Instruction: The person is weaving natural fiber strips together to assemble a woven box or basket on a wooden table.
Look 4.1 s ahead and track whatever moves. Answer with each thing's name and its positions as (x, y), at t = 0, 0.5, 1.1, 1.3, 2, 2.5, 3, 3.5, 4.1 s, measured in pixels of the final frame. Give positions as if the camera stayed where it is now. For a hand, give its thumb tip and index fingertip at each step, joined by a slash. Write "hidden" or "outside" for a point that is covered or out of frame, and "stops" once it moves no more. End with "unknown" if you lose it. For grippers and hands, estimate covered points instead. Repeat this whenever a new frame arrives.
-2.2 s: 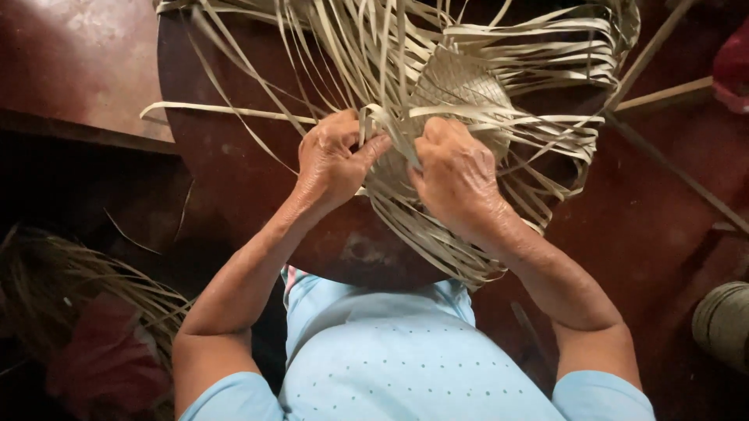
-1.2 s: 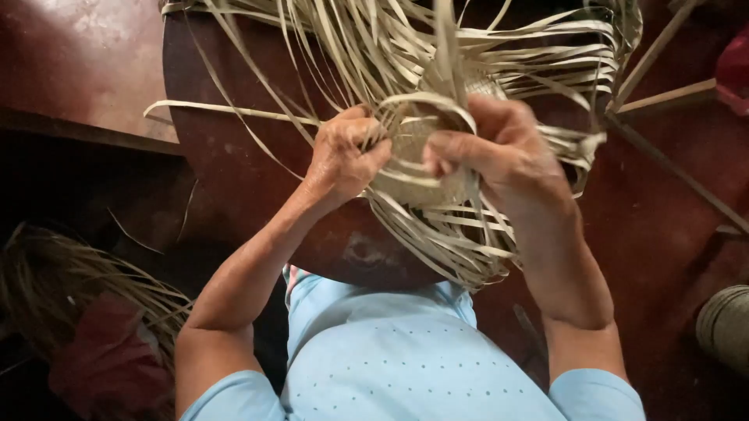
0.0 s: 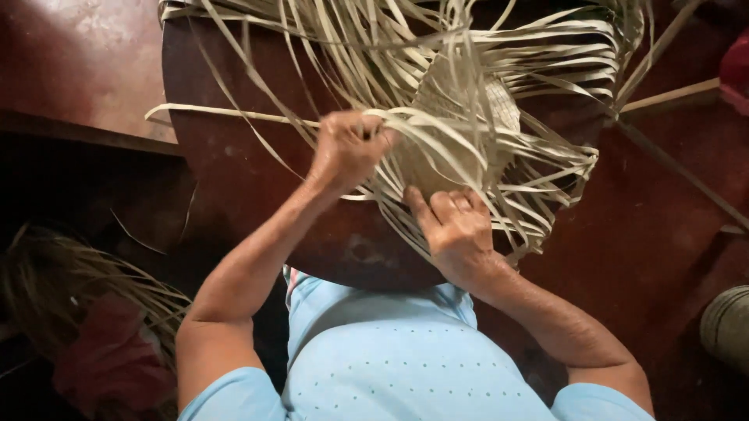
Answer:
partly woven fiber basket with loose strips: (449, 129) (451, 123) (448, 137) (446, 141) (444, 138) (432, 127) (436, 119) (428, 119) (414, 115)
left hand: (392, 120)/(382, 143) (300, 23)/(293, 41) (371, 148)/(348, 172) (390, 142)/(377, 159) (350, 181)/(352, 166) (383, 202)/(370, 177) (392, 212)/(394, 175) (405, 253)/(401, 190) (374, 237)/(373, 187)
right hand: (431, 204)/(412, 188) (427, 208)/(418, 189) (411, 265)/(411, 238) (414, 259)/(404, 238) (408, 252)/(395, 230) (467, 201)/(466, 185) (462, 209)/(495, 138) (444, 203)/(476, 132) (426, 209)/(414, 193)

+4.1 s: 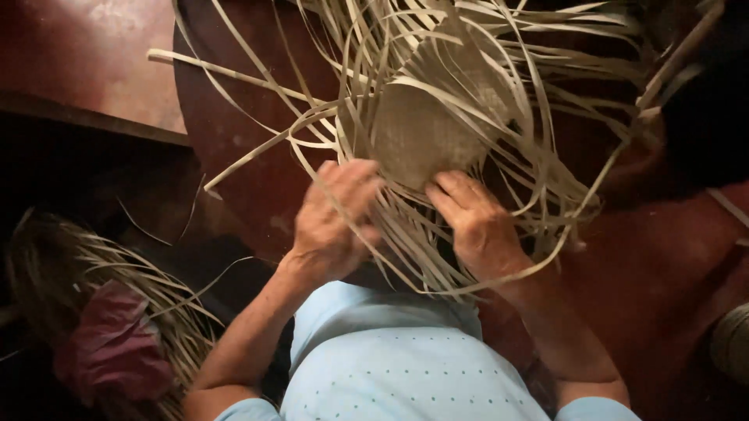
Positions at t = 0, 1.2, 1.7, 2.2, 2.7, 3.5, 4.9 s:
partly woven fiber basket with loose strips: (431, 108) (434, 111) (441, 107) (441, 104) (439, 108) (431, 108) (448, 130)
left hand: (383, 234)/(385, 181) (373, 186)/(376, 165) (431, 189)/(369, 106) (442, 199)/(371, 91) (430, 193)/(366, 110) (269, 123)/(285, 72) (386, 64)/(387, 80)
right hand: (438, 207)/(426, 190) (439, 226)/(427, 201) (437, 238)/(424, 208) (446, 235)/(428, 219) (444, 235)/(425, 214) (395, 228)/(398, 201) (423, 237)/(400, 221)

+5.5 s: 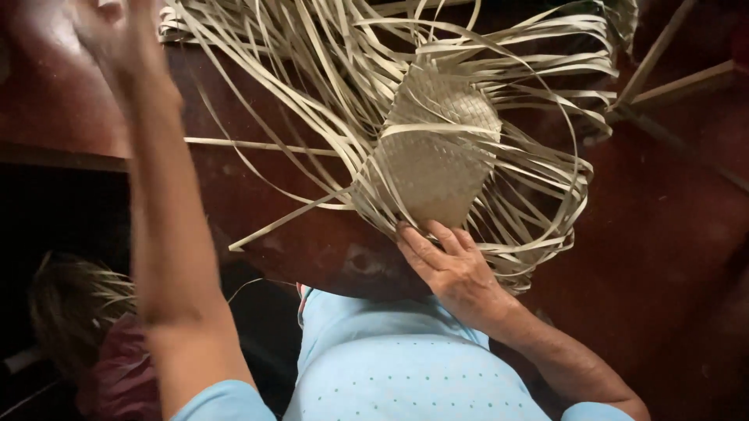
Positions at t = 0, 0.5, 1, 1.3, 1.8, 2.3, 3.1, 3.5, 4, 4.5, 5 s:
partly woven fiber basket with loose strips: (433, 147) (435, 142) (433, 133) (431, 132) (433, 130) (431, 128) (430, 125) (431, 131) (433, 129) (433, 130) (429, 124)
left hand: (159, 5)/(150, 12) (375, 156)/(366, 150) (374, 157)/(363, 152) (341, 138)/(356, 155) (327, 133)/(349, 160) (328, 137)/(316, 177) (321, 144)/(343, 176) (350, 144)/(349, 164) (359, 150)/(346, 178) (393, 140)/(377, 135) (382, 140)/(366, 138)
right hand: (420, 256)/(399, 243) (421, 241)/(408, 235) (422, 356)/(390, 332) (395, 377)/(362, 349) (417, 394)/(379, 360) (380, 254)/(420, 180) (419, 194)/(408, 180) (372, 274)/(357, 245) (408, 284)/(406, 243) (385, 241)/(380, 221) (380, 153)/(365, 126)

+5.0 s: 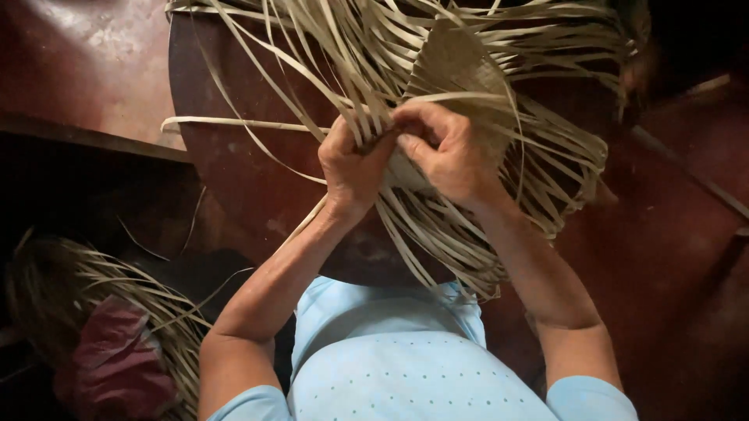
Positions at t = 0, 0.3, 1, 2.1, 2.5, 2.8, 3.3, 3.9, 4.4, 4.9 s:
partly woven fiber basket with loose strips: (451, 112) (453, 116) (453, 117) (453, 117) (462, 130) stops
left hand: (401, 126)/(386, 123) (399, 128)/(382, 127) (366, 103)/(367, 123) (380, 149)/(353, 139) (372, 175)/(369, 174) (373, 172)/(372, 174) (365, 152)/(370, 144) (362, 164)/(368, 174) (378, 156)/(377, 163) (373, 156)/(374, 160)
right hand: (399, 139)/(386, 110) (403, 141)/(393, 111) (394, 134)/(393, 124) (395, 204)/(392, 176) (424, 217)/(410, 201) (407, 182)/(394, 169) (367, 150)/(364, 154) (377, 182)/(380, 181) (398, 183)/(398, 179) (391, 178)/(380, 182)

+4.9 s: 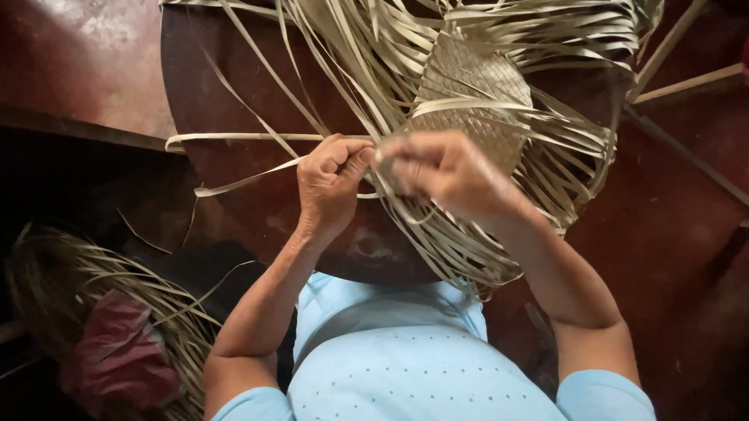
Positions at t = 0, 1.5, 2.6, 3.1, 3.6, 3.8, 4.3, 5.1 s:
left hand: (373, 149)/(374, 154) (378, 147)/(363, 171) (388, 153)/(376, 162) (390, 140)/(375, 161) (397, 144)/(389, 150) (389, 142)/(383, 151) (401, 148)/(394, 156) (395, 137)/(384, 159)
right hand: (392, 172)/(380, 177) (393, 182)/(420, 190) (390, 131)/(381, 123) (406, 193)/(411, 186) (404, 167)/(417, 173) (406, 174)/(417, 186) (419, 144)/(423, 149) (409, 179)/(419, 179)

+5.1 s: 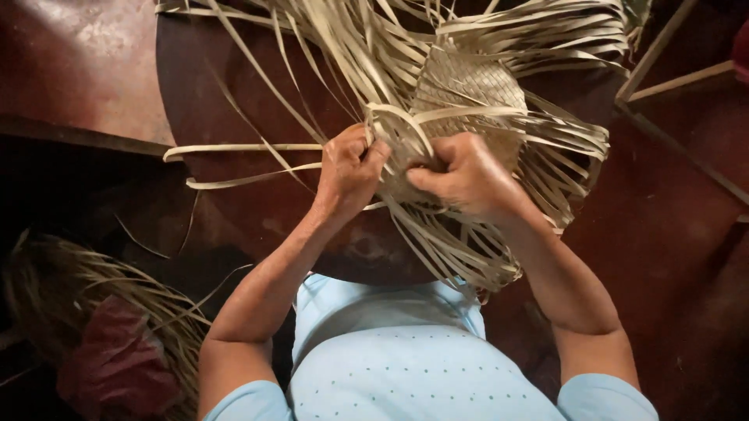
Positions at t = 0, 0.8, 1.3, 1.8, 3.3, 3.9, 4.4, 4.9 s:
left hand: (391, 141)/(380, 163) (395, 139)/(383, 156) (400, 147)/(395, 156) (399, 140)/(391, 155) (398, 138)/(405, 144) outside (371, 126)/(366, 126) (368, 137)/(371, 142)
right hand: (405, 182)/(415, 182) (407, 173)/(413, 170) (428, 143)/(412, 124) (422, 146)/(441, 147) (428, 216)/(438, 211) (440, 214)/(437, 212) (426, 219)/(430, 213) (449, 143)/(456, 88)

